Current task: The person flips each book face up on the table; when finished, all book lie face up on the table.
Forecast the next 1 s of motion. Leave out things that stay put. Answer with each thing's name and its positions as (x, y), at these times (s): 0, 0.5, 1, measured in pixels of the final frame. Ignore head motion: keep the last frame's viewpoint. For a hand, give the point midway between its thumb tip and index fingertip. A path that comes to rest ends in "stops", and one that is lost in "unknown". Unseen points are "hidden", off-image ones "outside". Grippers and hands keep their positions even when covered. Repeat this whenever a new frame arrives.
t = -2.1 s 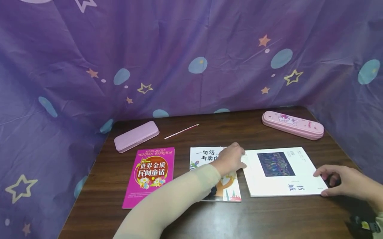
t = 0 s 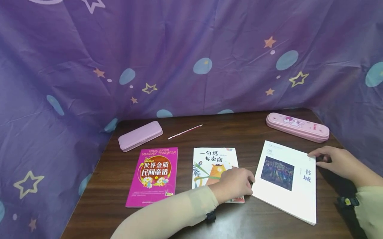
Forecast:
left hand: (256, 184) (262, 192) (266, 196)
right hand: (315, 159) (306, 154) (297, 149)

